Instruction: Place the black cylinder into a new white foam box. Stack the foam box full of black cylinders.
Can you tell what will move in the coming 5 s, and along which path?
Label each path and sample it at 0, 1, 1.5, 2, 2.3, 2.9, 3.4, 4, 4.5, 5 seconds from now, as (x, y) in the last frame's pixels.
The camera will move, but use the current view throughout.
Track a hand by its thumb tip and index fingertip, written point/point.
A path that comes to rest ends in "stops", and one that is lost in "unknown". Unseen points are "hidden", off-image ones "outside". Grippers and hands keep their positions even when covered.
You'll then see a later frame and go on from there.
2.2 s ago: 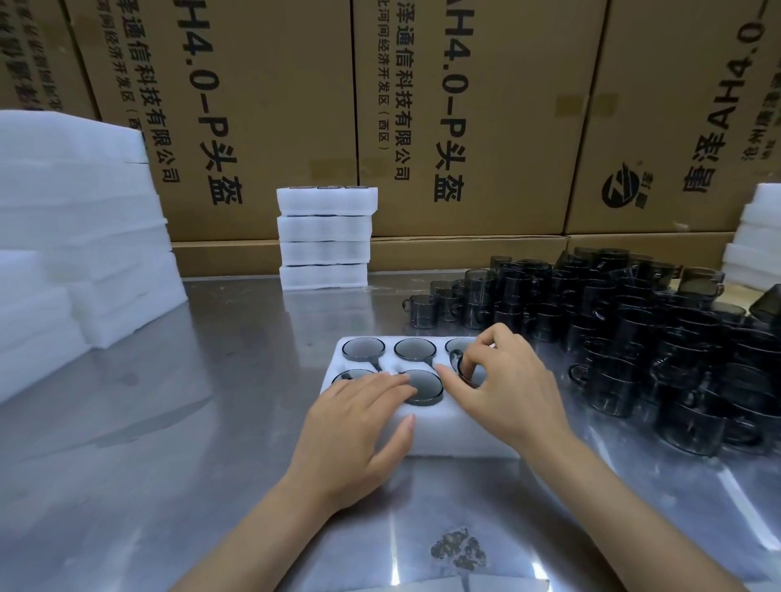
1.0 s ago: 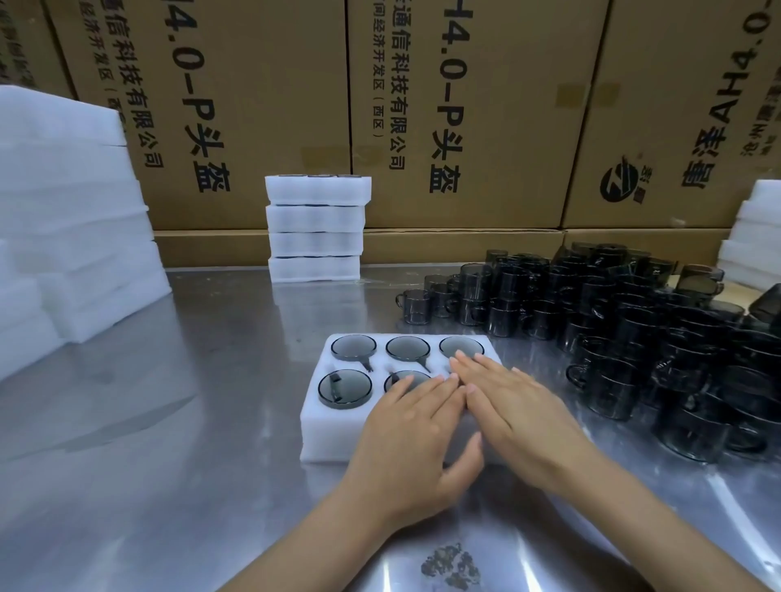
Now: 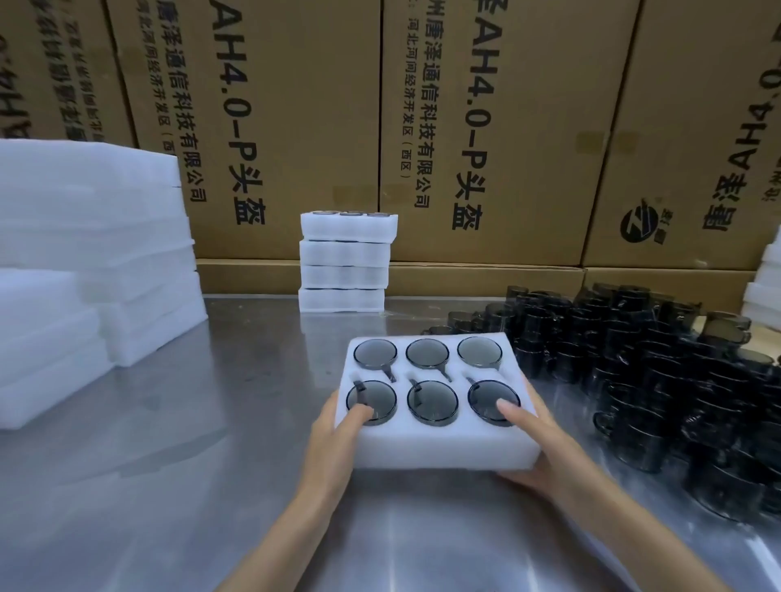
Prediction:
white foam tray with six slots: (437, 403) hidden hidden hidden hidden (344, 202) stops
white foam tray with six slots: (34, 299) (34, 299) (34, 299) (34, 299) (34, 299) (34, 299) (34, 299) (34, 299) (34, 299) outside

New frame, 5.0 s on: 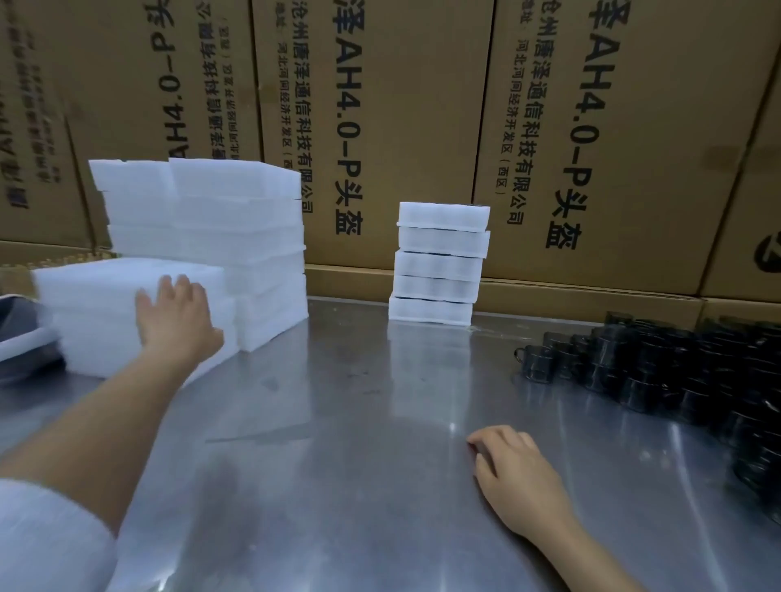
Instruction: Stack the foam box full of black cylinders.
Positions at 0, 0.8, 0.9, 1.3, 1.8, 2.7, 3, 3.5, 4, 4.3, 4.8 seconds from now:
white foam tray with six slots: (124, 288) (115, 271) (151, 287) (402, 364) (520, 441) (535, 451) (525, 448) (528, 449) (541, 454) (543, 454) (548, 461)
smoky black glass cup: hidden hidden hidden hidden hidden outside outside (760, 476) (713, 453) (706, 402) (518, 374)
left hand: (212, 323)/(189, 285) (176, 293)/(172, 279) (218, 285)/(210, 264) (481, 427)/(483, 401) (446, 355)/(450, 342) (468, 379)/(491, 394) (460, 380)/(473, 393) (468, 382)/(502, 401) (482, 400)/(510, 418) (480, 402)/(476, 391) (484, 413)/(479, 379)
right hand: (478, 442)/(464, 428) (474, 442)/(461, 427) (475, 442)/(462, 427) (529, 395)/(516, 400) (613, 409)/(586, 413) (680, 410)/(659, 408) (714, 441)/(707, 420) (722, 441)/(701, 403) (689, 443)/(711, 427) (678, 392)/(697, 357) (501, 374)/(496, 336)

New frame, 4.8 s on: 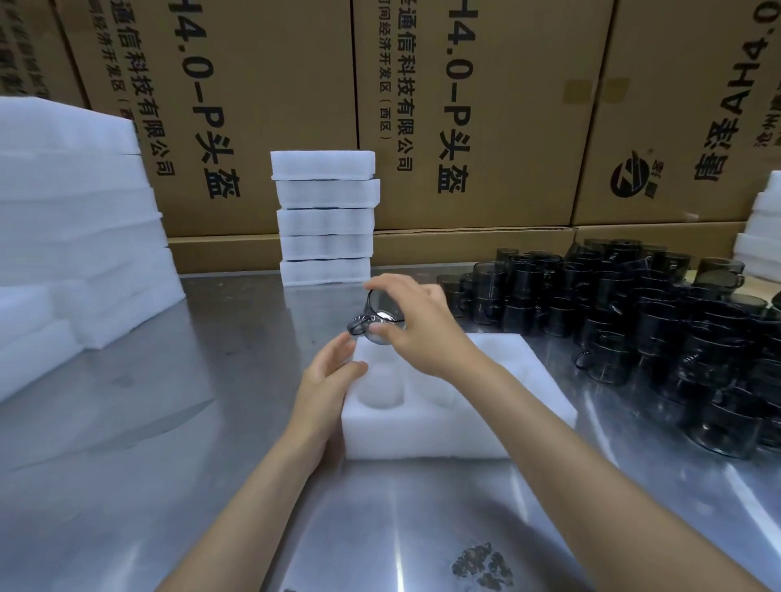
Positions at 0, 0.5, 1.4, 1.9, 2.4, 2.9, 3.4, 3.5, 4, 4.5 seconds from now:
smoky black glass cup: (383, 317) (385, 337) (387, 342) (387, 348) (398, 347) stops
smoky black glass cup: hidden hidden hidden hidden hidden hidden hidden hidden (629, 336) (539, 295)
left hand: (362, 365)/(356, 331) (357, 367)/(353, 333) (363, 343)/(377, 308) (358, 359)/(385, 334) (377, 371)/(384, 337) (373, 378)/(386, 341) (369, 380)/(385, 339) (370, 380)/(384, 338) (365, 385)/(385, 340) (370, 380)/(384, 338)
right hand: (372, 322)/(363, 282) (381, 343)/(363, 308) (410, 351)/(389, 311) (408, 353)/(387, 332) (562, 341)/(580, 338) (563, 348)/(563, 346) (577, 332)/(569, 317) (584, 322)/(580, 307) (596, 340)/(601, 340) (560, 281)/(547, 260)

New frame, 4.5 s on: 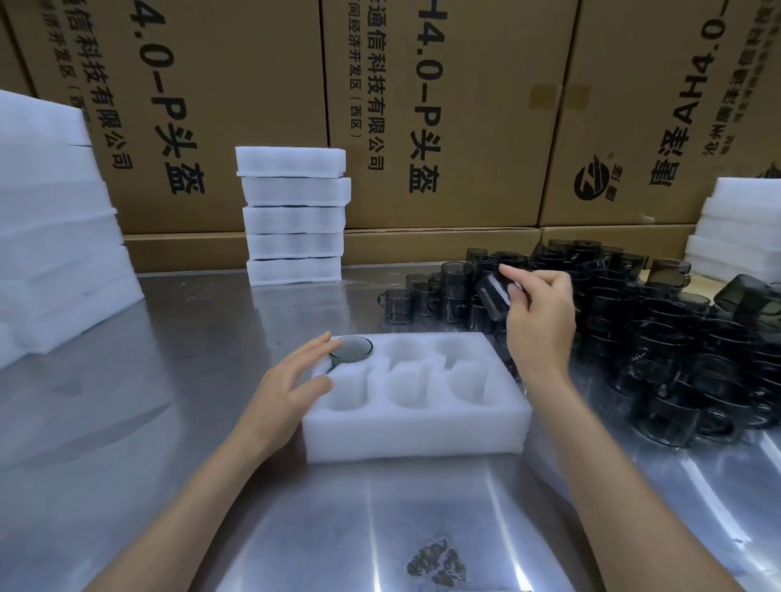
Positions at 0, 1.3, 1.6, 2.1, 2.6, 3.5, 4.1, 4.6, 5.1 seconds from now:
smoky black glass cup: (498, 295) (413, 300) (402, 321) (399, 337) (401, 340) (405, 346) stops
smoky black glass cup: (506, 350) (506, 350) (506, 350) (506, 350) (506, 350) (497, 319) (491, 299) (459, 335) (457, 343)
left hand: (331, 381)/(347, 339) (401, 376)/(380, 325) (399, 370)/(379, 326) (400, 373)/(377, 324) (392, 347)/(387, 300) (367, 354)/(388, 320) (369, 360)/(396, 335) (372, 363)/(395, 337) (386, 356)/(400, 328)
right hand: (519, 281)/(507, 261) (407, 300)/(422, 267) (397, 320)/(408, 289) (395, 329)/(406, 304) (402, 333)/(411, 296) (501, 302)/(496, 277) (472, 291)/(502, 277) (434, 334)/(445, 309) (450, 305)/(453, 297)

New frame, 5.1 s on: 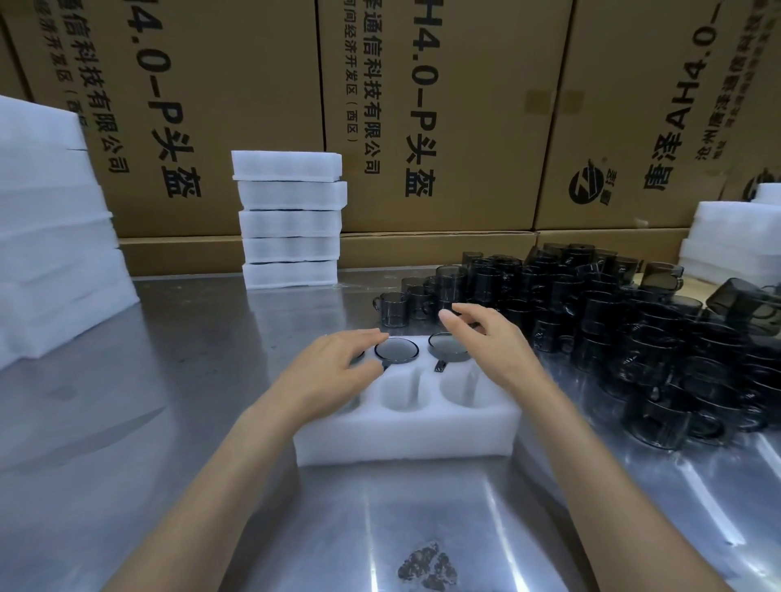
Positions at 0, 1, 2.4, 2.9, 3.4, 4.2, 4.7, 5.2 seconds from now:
smoky black glass cup: hidden hidden (413, 349) (344, 369) (332, 382) (342, 398) (341, 396) (330, 391)
left hand: (379, 360)/(394, 332) (426, 345)/(439, 323) (393, 335)/(401, 307) (351, 386)/(343, 333) (370, 406)/(347, 349) (360, 438)/(355, 356) (358, 428)/(362, 364) (363, 430)/(347, 410)
right hand: (443, 309)/(447, 301) (483, 328)/(478, 311) (423, 342)/(385, 306) (358, 376)/(352, 345) (357, 394)/(351, 326) (359, 398)/(347, 357) (367, 365)/(357, 343) (432, 308)/(422, 300)

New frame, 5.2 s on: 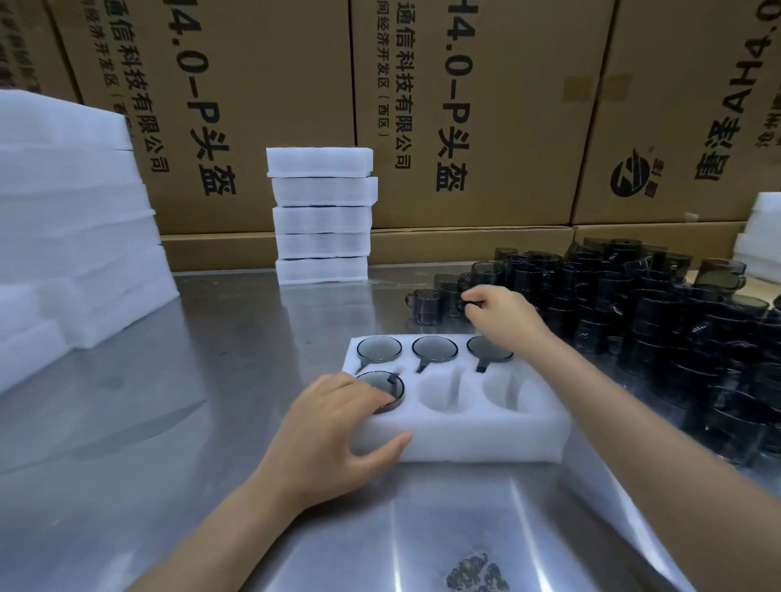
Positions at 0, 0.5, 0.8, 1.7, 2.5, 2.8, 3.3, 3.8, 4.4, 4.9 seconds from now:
smoky black glass cup: (426, 306) (422, 306) (438, 314) (438, 369) (448, 381) (452, 382) (439, 396) (449, 392) stops
smoky black glass cup: (730, 427) (730, 427) (730, 427) (730, 427) (730, 427) (730, 427) (730, 427) (730, 427) (725, 431) (595, 382)
left hand: (406, 430)/(388, 408) (405, 430)/(387, 408) (405, 431)/(386, 411) (408, 433)/(395, 399) (408, 434)/(397, 398) (422, 416)/(410, 336) (451, 451)/(438, 374) (443, 440)/(439, 377) (444, 440)/(436, 405) (443, 438)/(435, 405)
right hand: (470, 305)/(460, 297) (434, 314)/(425, 316) (445, 311)/(425, 313) (425, 368)/(426, 369) (452, 354)/(438, 339) (513, 346)/(486, 315) (438, 402)/(420, 364) (472, 368)/(447, 364) (614, 367)/(618, 354) (563, 367)/(593, 366)

